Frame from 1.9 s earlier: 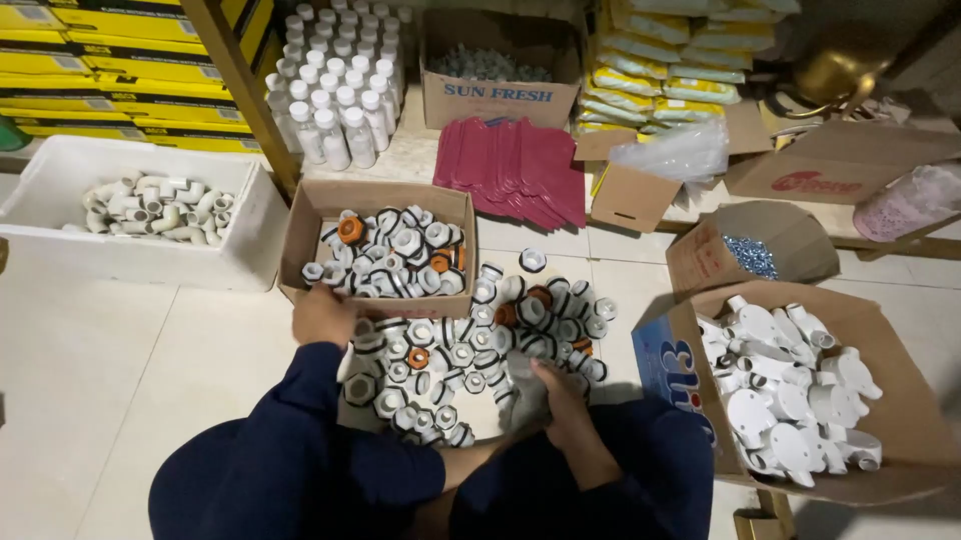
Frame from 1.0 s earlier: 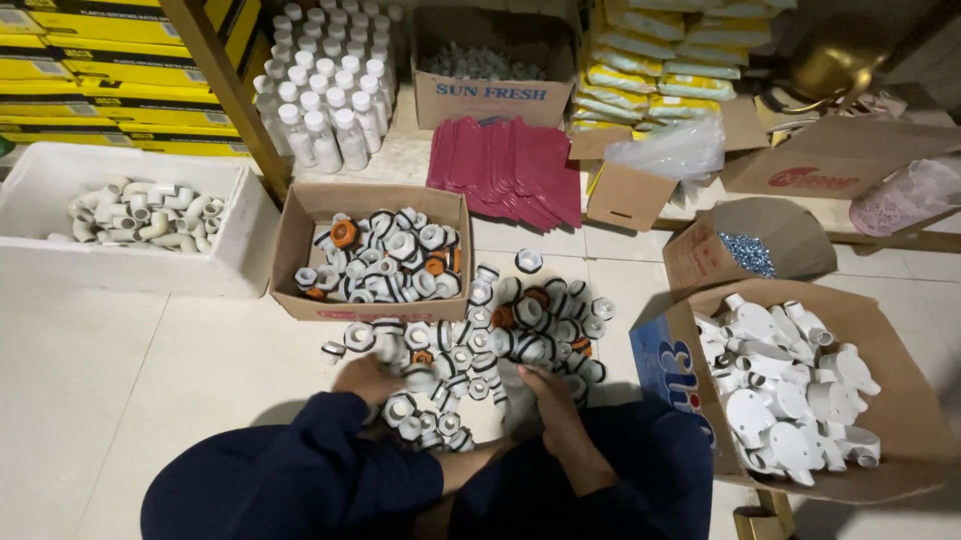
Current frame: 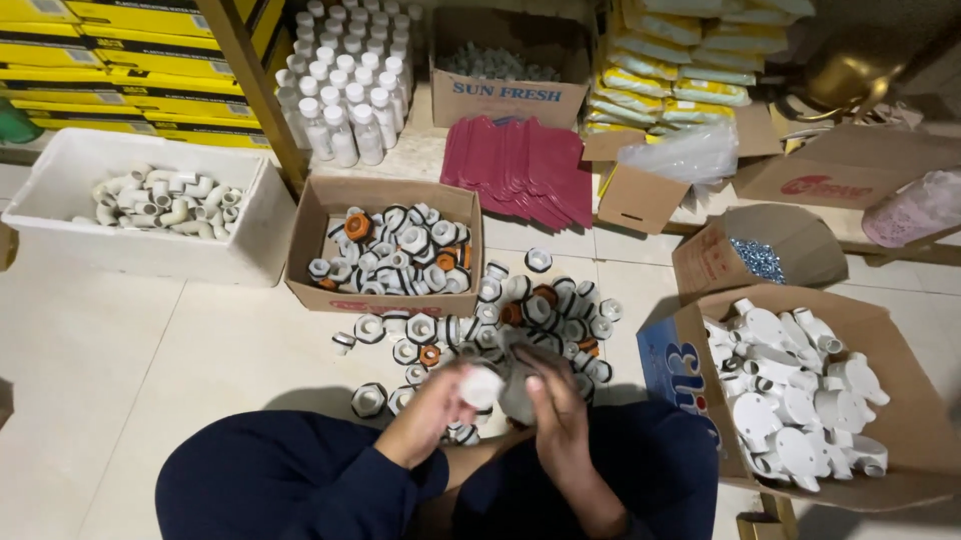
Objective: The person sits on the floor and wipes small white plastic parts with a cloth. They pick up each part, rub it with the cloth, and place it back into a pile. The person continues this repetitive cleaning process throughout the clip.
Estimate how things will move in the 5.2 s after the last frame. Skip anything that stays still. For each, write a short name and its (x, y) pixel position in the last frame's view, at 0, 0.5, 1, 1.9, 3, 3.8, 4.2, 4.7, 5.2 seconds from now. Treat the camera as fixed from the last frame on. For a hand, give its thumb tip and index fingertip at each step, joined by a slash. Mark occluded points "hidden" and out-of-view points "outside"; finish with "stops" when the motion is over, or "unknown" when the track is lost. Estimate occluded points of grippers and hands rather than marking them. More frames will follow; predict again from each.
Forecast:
grey cloth: (521, 382) (487, 403) (498, 392) (527, 392) (498, 376) (520, 380) (509, 403) (459, 381) (511, 410)
white plastic fitting with black ring: (480, 387) (474, 364) (480, 384) hidden hidden hidden hidden hidden hidden
white plastic fitting with black ring: hidden hidden hidden (462, 360) (461, 356) (476, 353) (481, 382) (454, 378) (432, 374)
left hand: (467, 370)/(492, 379) (447, 345)/(467, 369) (466, 349)/(489, 378) (466, 370)/(472, 375) (440, 343)/(450, 357) (486, 370)/(481, 362) (458, 361)/(488, 351) (431, 358)/(475, 371) (392, 335)/(433, 355)
right hand: (532, 377)/(519, 351) (503, 427)/(483, 417) (519, 433)/(487, 409) (542, 380)/(538, 364) (514, 401)/(484, 387) (529, 389)/(514, 360) (500, 384)/(496, 363) (467, 427)/(445, 390) (524, 384)/(509, 374)

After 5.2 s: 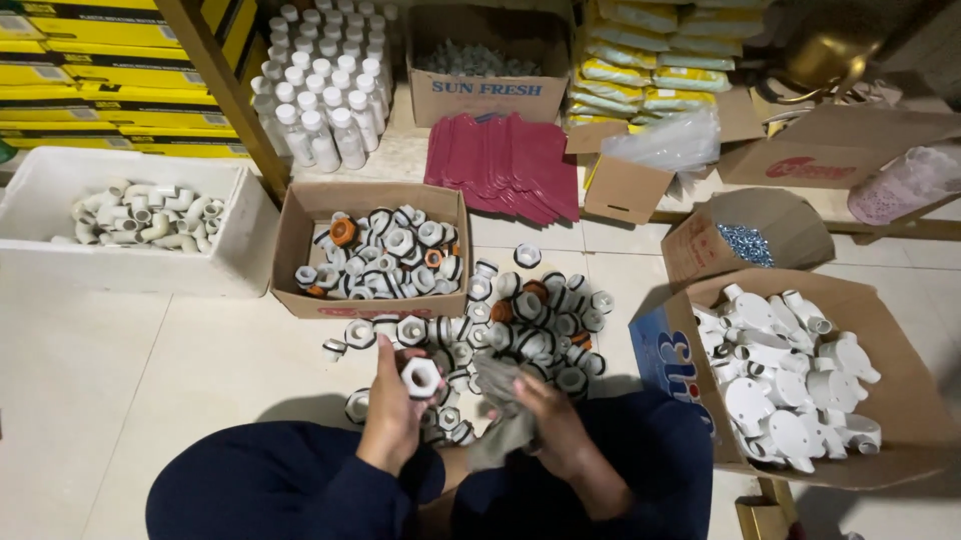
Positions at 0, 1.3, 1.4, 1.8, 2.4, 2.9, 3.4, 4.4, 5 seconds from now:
grey cloth: (505, 408) (483, 352) (462, 360) (502, 392) (493, 367) (492, 372) (478, 402) (522, 382) (481, 367)
white plastic fitting with black ring: hidden (476, 387) (474, 382) (464, 353) (470, 375) (469, 380) (457, 366) hidden hidden
left hand: (380, 339)/(422, 358) (459, 370)/(481, 380) (454, 365)/(477, 378) (441, 339)/(474, 349) (448, 374)/(461, 360) (443, 365)/(468, 355) (437, 347)/(471, 375) (468, 410)/(474, 403) (479, 397)/(476, 363)
right hand: (516, 381)/(501, 372) (493, 377)/(477, 376) (466, 391)/(459, 354) (514, 378)/(495, 370) (471, 397)/(482, 372) (459, 401)/(488, 367) (482, 416)/(454, 397) (530, 372)/(527, 358) (482, 379)/(463, 356)

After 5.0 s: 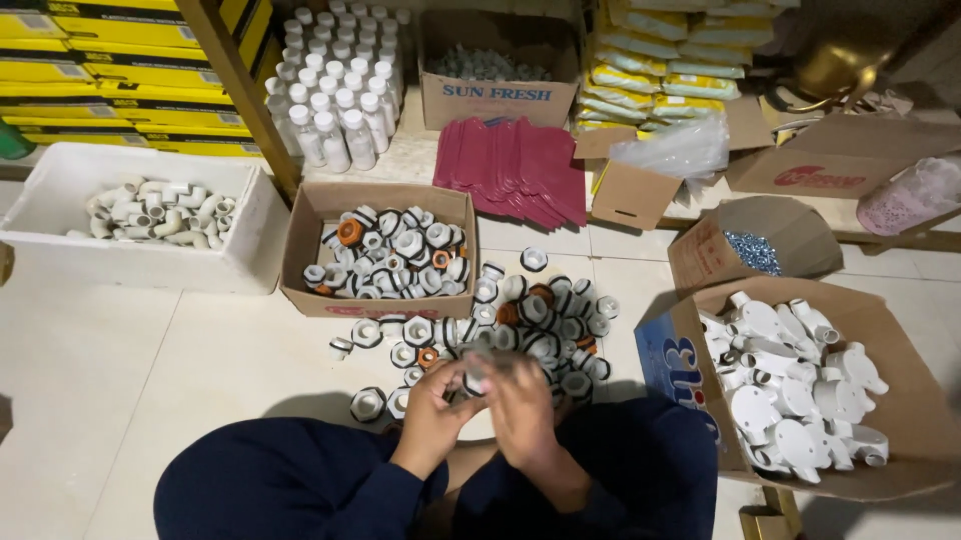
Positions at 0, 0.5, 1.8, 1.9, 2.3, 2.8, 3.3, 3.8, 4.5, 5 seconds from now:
grey cloth: (488, 368) (485, 390) (522, 393) stops
white plastic fitting with black ring: (471, 381) (459, 359) hidden hidden hidden hidden hidden hidden hidden hidden
large white hexagonal fitting: (368, 405) (368, 405) (368, 405) (368, 405) (434, 409) stops
orange plastic fitting: hidden hidden hidden hidden hidden (405, 423) (405, 423) (393, 419) (417, 398) (408, 414)
left hand: (485, 397)/(482, 364) (465, 379)/(460, 337) (364, 316)/(358, 315) (351, 347)/(340, 348) (418, 382)/(407, 392) (411, 364)/(391, 370) (413, 405)/(404, 397) (400, 428)/(382, 410) (420, 419)/(398, 383) (370, 352)/(331, 347)
right hand: (488, 380)/(470, 357) (483, 406)/(467, 381) (521, 376)/(513, 382) (517, 374)/(512, 376) (518, 378)/(513, 367) (517, 378)/(510, 374) stops

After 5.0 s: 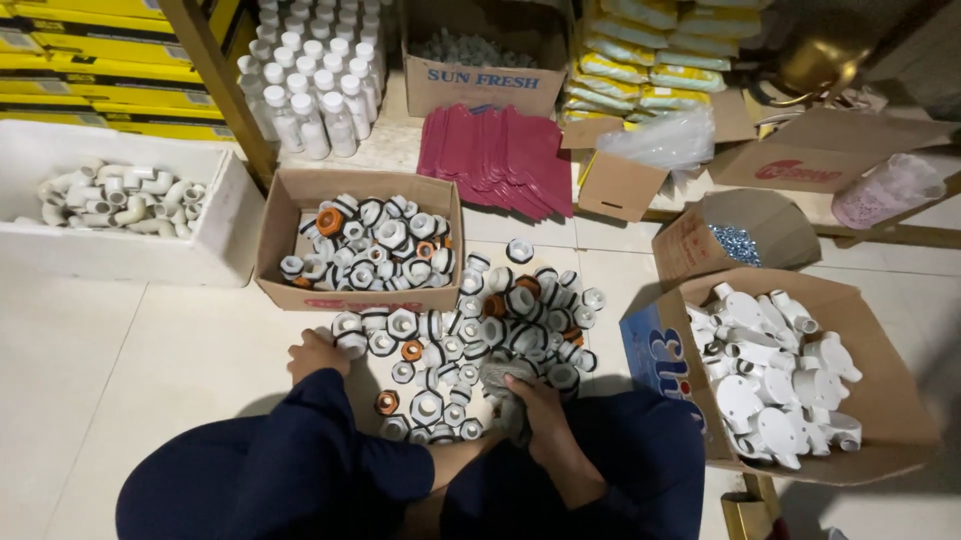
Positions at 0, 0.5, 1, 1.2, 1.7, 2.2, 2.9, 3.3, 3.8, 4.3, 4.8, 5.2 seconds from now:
grey cloth: (506, 390) (506, 390) (505, 380) (469, 361) (493, 422) (494, 394) (516, 387) (513, 380) (504, 363) (504, 357) (507, 365) (503, 374)
small white plastic fitting: (321, 336) (376, 349) (456, 368) (462, 370) (480, 376) (466, 381) (395, 283) hidden hidden hidden hidden hidden
white plastic fitting with black ring: hidden hidden hidden hidden hidden hidden hidden (452, 374) (473, 371) (453, 351) (463, 368) (465, 368)
left hand: (354, 346)/(313, 341) (406, 387)/(392, 363) (449, 357)/(460, 359) (434, 351)/(479, 349) (459, 360)/(490, 360) (449, 361)/(478, 377) (380, 268)/(399, 286) (468, 378)/(455, 366) (469, 368)/(471, 371) (432, 347)/(454, 348) (435, 354)/(470, 354) (435, 360)/(455, 376)
right hand: (507, 378)/(504, 371) (507, 376)/(502, 373) (514, 370)/(516, 367) (468, 392)/(453, 359) (492, 382)/(475, 367) (476, 413)/(483, 396) (513, 353)/(526, 354) (513, 345)/(527, 351) (511, 357)/(508, 341) (505, 378)/(496, 362) (518, 380)/(502, 349) (474, 394)/(488, 352)

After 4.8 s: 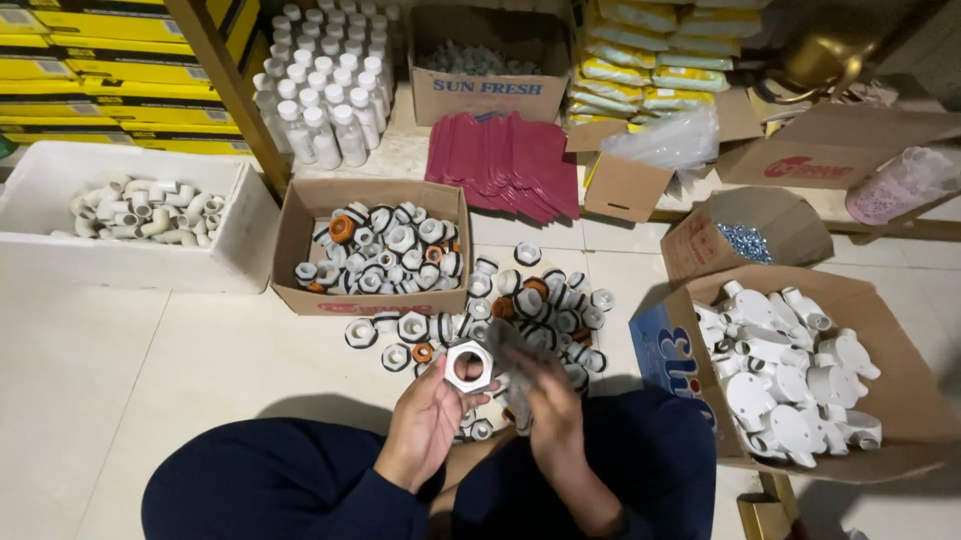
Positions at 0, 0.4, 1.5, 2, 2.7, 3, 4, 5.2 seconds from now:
grey cloth: (512, 364) (507, 373) (484, 401) (516, 382) (517, 380) (498, 348) (518, 412) (519, 377)
white plastic fitting with black ring: (468, 368) (471, 368) (416, 329) hidden hidden hidden hidden hidden
large white hexagonal fitting: (438, 410) (438, 410) (438, 410) (438, 410) (458, 391) (470, 379) (481, 367) hidden
left hand: (441, 355)/(475, 354) (440, 360)/(461, 377) (390, 307)/(423, 321) (438, 365)/(429, 364) (442, 407)/(435, 389) (450, 362)/(482, 378) (507, 386)/(485, 341) (404, 321)/(400, 343)
right hand: (523, 379)/(507, 350) (479, 393)/(492, 352) (497, 411)/(474, 397) (523, 371)/(512, 374) (522, 369)/(510, 372) (497, 370)/(493, 370) (504, 382)/(496, 358) (537, 375)/(527, 358)

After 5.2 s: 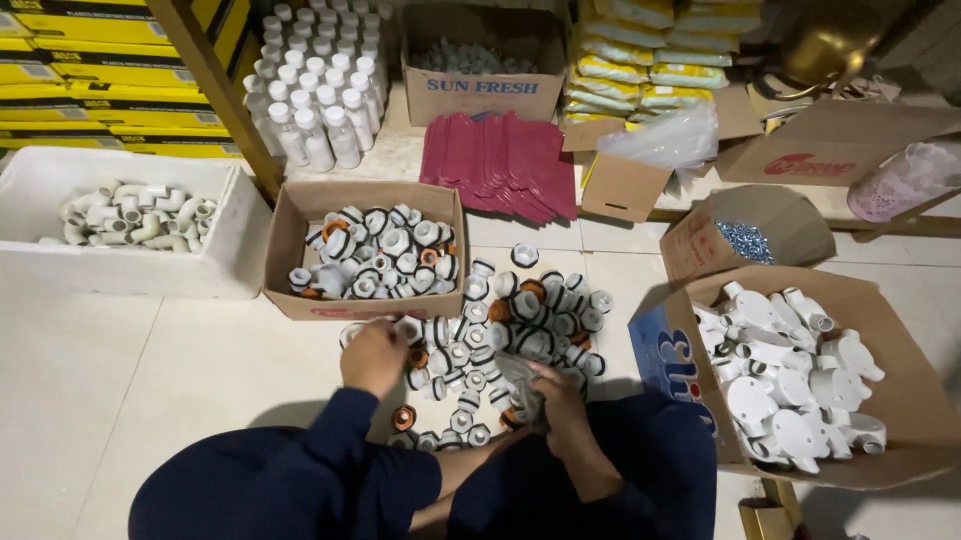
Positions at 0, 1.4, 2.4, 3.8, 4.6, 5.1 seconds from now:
grey cloth: (518, 382) (514, 386) (469, 399) (496, 394) (464, 387) (506, 421)
small white plastic fitting: hidden hidden hidden hidden (450, 395) (486, 381)
left hand: (401, 327)/(396, 348) (435, 366)/(444, 356) (443, 356)/(469, 374) (489, 457)/(470, 466) (450, 381)/(457, 390) (469, 373)/(468, 371)
right hand: (536, 380)/(526, 362) (521, 379)/(514, 367) (486, 432)/(472, 433) (497, 396)/(496, 369) (486, 415)/(462, 398) (490, 395)/(486, 372)

